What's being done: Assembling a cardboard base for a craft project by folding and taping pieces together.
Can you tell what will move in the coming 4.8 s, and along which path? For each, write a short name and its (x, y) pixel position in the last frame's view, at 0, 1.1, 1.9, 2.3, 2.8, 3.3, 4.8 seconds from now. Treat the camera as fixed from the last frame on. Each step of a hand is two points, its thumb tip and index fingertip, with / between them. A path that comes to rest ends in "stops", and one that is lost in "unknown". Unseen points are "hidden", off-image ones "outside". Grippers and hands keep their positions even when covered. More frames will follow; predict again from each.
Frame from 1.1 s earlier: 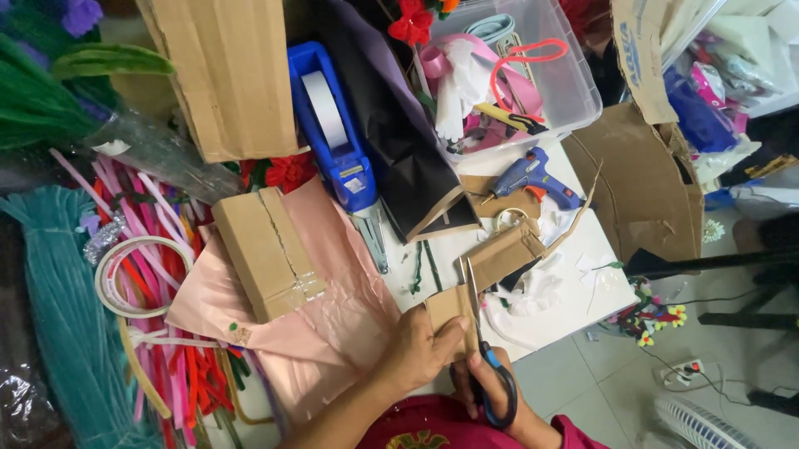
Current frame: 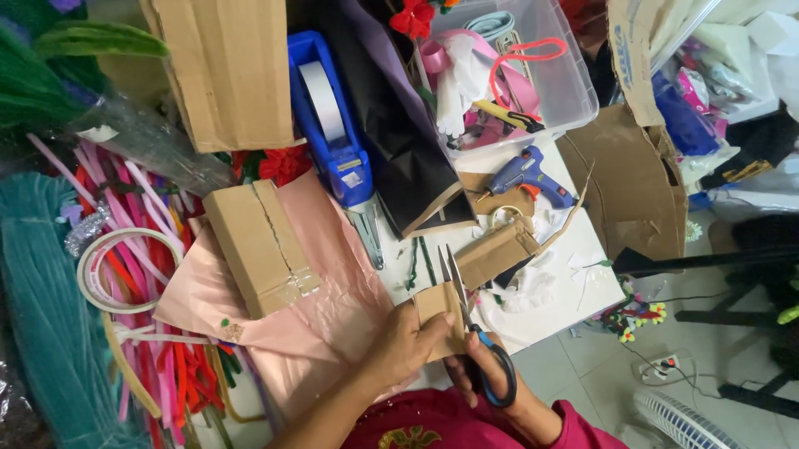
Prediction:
blue-handled scissors: (476, 334) (495, 334) (490, 330) (491, 333) (498, 332) (515, 330) (406, 254)
small cardboard piece: (438, 314) (416, 307) (427, 316) (429, 317) (451, 323) (474, 317) (306, 342)
left hand: (452, 317)/(422, 340) (428, 310)/(433, 309) (442, 320)/(451, 323) (444, 324)/(451, 320) (465, 321)/(469, 332) (482, 312)/(482, 329) (302, 343)/(323, 324)
right hand: (470, 331)/(453, 373) (480, 362)/(493, 348) (478, 363)/(503, 346) (473, 354)/(513, 351) (479, 354)/(520, 353) (498, 346)/(521, 348) (402, 280)/(433, 242)

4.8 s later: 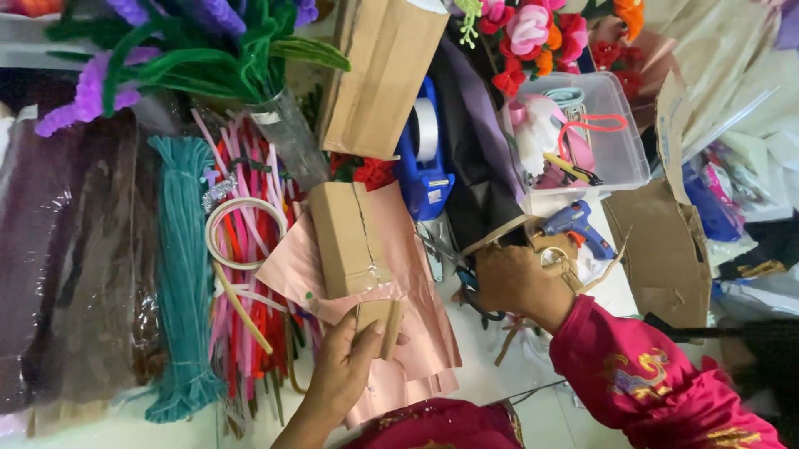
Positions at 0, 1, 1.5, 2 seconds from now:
small cardboard piece: (378, 326) (420, 333) (457, 309) (479, 319)
left hand: (378, 324)/(393, 314) (420, 344)/(424, 342) unknown
right hand: (456, 294)/(486, 267) (426, 344)/(426, 327) (466, 303)/(470, 304) (493, 310)/(489, 315)

